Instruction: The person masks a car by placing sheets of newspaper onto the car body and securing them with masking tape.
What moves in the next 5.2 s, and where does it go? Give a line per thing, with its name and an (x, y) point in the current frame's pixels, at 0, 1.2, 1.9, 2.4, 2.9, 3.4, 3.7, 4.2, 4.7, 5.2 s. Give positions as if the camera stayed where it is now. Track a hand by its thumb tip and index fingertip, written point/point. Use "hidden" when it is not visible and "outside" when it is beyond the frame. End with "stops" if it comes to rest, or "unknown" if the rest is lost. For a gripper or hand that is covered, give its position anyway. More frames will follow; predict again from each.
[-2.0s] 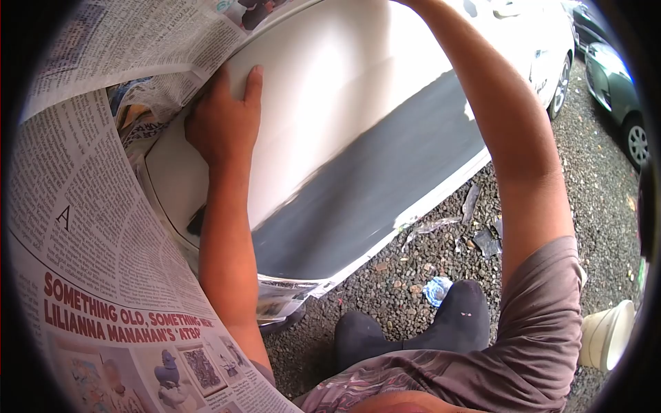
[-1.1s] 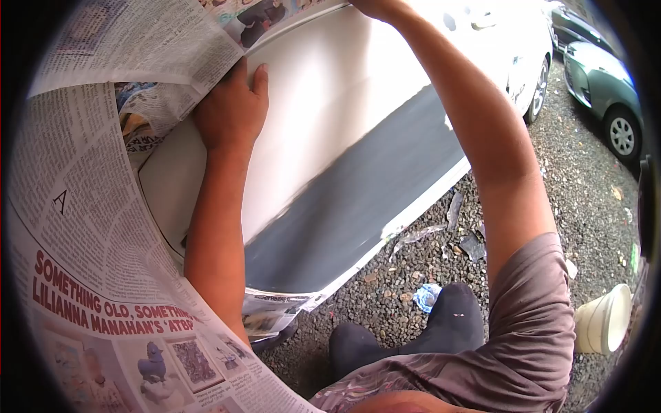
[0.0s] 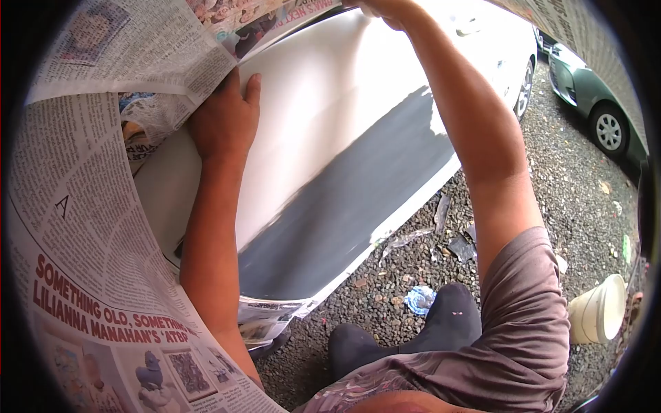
large newspaper sheet with red headline: (124, 77) (124, 73) (125, 75) (125, 77) (123, 73) (122, 67) (122, 64) (125, 61) (129, 61) (133, 57)
right hand: (344, 0)/outside (343, 4)/(346, 7) outside (342, 3)/outside (340, 9)/(342, 3) (340, 11)/(336, 4) (347, 13)/(342, 7) (353, 9)/(355, 7) (351, 7)/(345, 5) (344, 5)/outside

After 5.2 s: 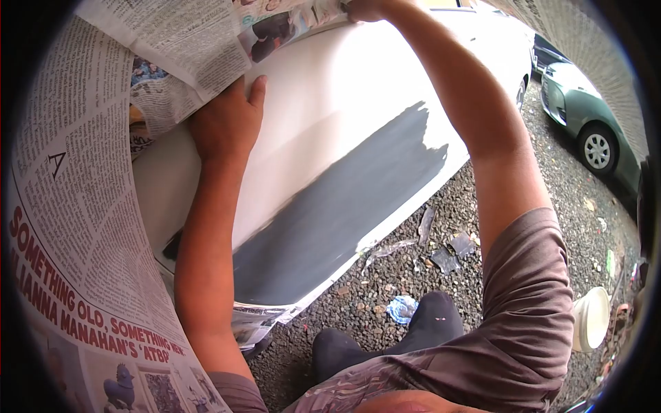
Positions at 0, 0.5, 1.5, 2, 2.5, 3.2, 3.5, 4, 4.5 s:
large newspaper sheet with red headline: (139, 43) (141, 42) (157, 48) (166, 36) (167, 41) (163, 43) (170, 40) (164, 48) (157, 47)
left hand: (261, 80)/(240, 66) (261, 79)/(238, 61) (318, 57)/(280, 36) (355, 48)/(321, 34) (342, 59)/(307, 41) (351, 50)/(325, 30) (349, 51)/(327, 30) (352, 46)/(334, 24) (367, 39)/(350, 19)
right hand: (352, 16)/(347, 7) outside (354, 4)/outside (358, 9)/outside (355, 13)/(354, 3) (355, 13)/(355, 1) (357, 15)/outside (364, 9)/outside (371, 10)/outside

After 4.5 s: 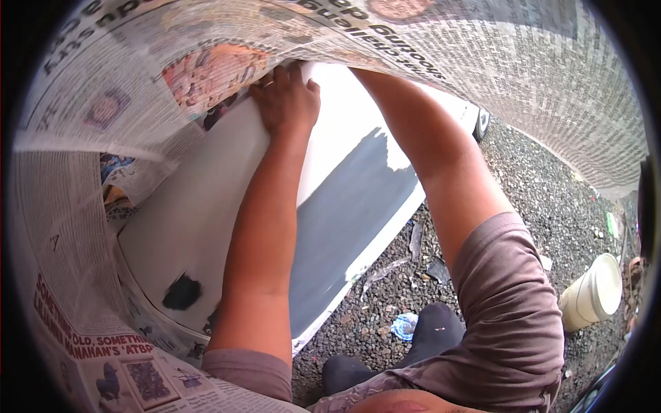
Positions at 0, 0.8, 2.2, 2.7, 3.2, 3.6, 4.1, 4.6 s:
large newspaper sheet with red headline: (129, 119) (312, 191) (74, 64) (111, 50) (117, 55) (99, 61) hidden hidden
masking tape roll: hidden (303, 36) hidden outside outside outside outside outside
left hand: (309, 82)/(291, 65) (313, 75)/(295, 63) (110, 77)/(119, 48) (149, 61)/(146, 40) (170, 23)/(169, 3) (150, 25)/(152, 22) (118, 8)/(125, 1) (103, 5)/(104, 2)
right hand: (313, 49)/(307, 29) (316, 49)/(314, 25) outside (162, 4)/outside outside (126, 4)/outside (125, 8)/outside (111, 8)/outside

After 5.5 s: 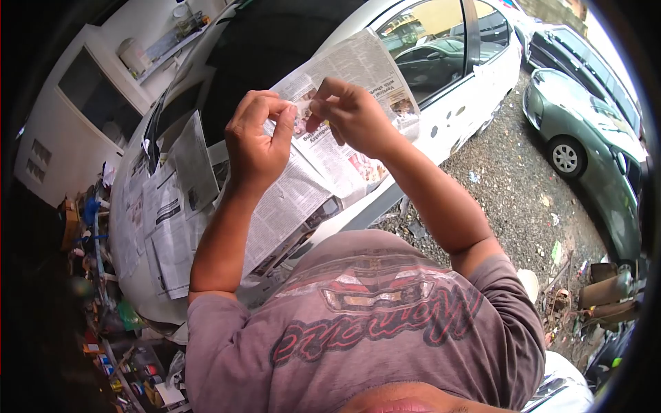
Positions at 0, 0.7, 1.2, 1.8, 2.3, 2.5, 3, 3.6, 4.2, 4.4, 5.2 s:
large newspaper sheet with red headline: (310, 170) (310, 170) (308, 153) (307, 146) (305, 149) (304, 149) (305, 149) (306, 148) (306, 148) (306, 147) (274, 168)
masking tape roll: hidden (349, 23) (293, 32) (279, 45) (269, 54) (266, 57) hidden hidden (267, 44) (277, 37) (322, 105)
left hand: (291, 107)/(285, 107) (272, 69)/(258, 54) (284, 84)/(282, 84) (280, 82)/(272, 77) (263, 77)/(259, 75) (261, 77)/(258, 74) (268, 82)/(260, 78) (263, 82)/(258, 78) (269, 84)/(258, 79) (272, 92)/(253, 85) (214, 218)/(197, 202)
right hand: (318, 102)/(319, 107) (327, 41)/(338, 11) (301, 48)/(289, 30) (273, 75)/(259, 68) (270, 82)/(258, 69) (271, 80)/(259, 69) (272, 79)/(259, 63) (276, 79)/(255, 64) (278, 85)/(256, 59) (279, 84)/(259, 45) (309, 121)/(311, 85)

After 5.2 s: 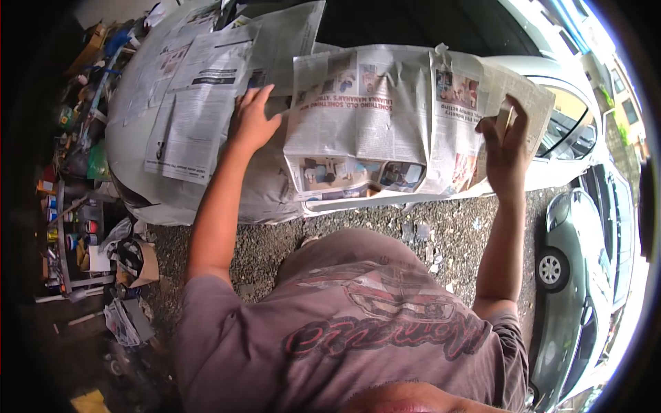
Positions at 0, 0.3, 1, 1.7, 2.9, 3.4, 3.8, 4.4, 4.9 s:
large newspaper sheet with red headline: (413, 124) (413, 122) (404, 125) (400, 148) (402, 132) (397, 129) (399, 118) (403, 121) (404, 121)
masking tape roll: (505, 122) (486, 153) (484, 226) (431, 290) hidden (285, 197) (280, 194) (283, 196) hidden
left hand: (280, 116)/(272, 86) (293, 93)/(294, 60) (240, 72)/(248, 56) (311, 161)/(319, 152) (304, 151)/(332, 122) (304, 150)/(327, 128) (310, 129)/(322, 117) (307, 135)/(330, 114) (298, 139)/(323, 108)
right hand: (487, 122)/(507, 98) (465, 154)/(491, 126) (467, 224)/(494, 207) (421, 294)/(440, 278) (284, 205)/(316, 184) (288, 178)/(319, 164) (282, 176)/(312, 161) (285, 176)/(315, 161) (290, 181)/(319, 168)

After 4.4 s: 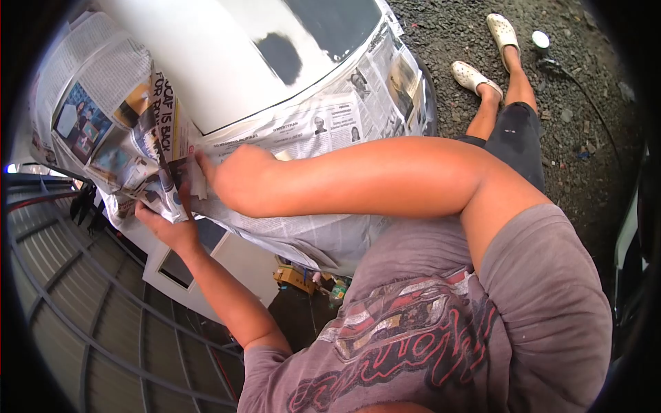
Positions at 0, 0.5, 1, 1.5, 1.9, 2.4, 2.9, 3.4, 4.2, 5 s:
large newspaper sheet with red headline: (101, 108) (100, 109) (99, 105) (85, 117) (69, 133) (70, 133) (86, 123) (69, 156) (81, 125) (83, 108)
left hand: (183, 183)/(146, 190) (198, 182)/(150, 194) (192, 184)/(150, 197) (174, 214)/(149, 221) (183, 214)/(159, 209) (163, 202)/(161, 193) (134, 178)/(121, 183) (196, 209)/(183, 191) (203, 168)/(181, 174) (197, 185)/(184, 182)
right hand: (236, 185)/(202, 152) (238, 178)/(210, 137) (249, 165)/(210, 137) (231, 169)/(203, 145) (247, 173)/(203, 147) (250, 173)/(201, 150) (252, 169)/(202, 150) (250, 170)/(223, 155) (248, 169)/(215, 152) (237, 178)/(208, 158)

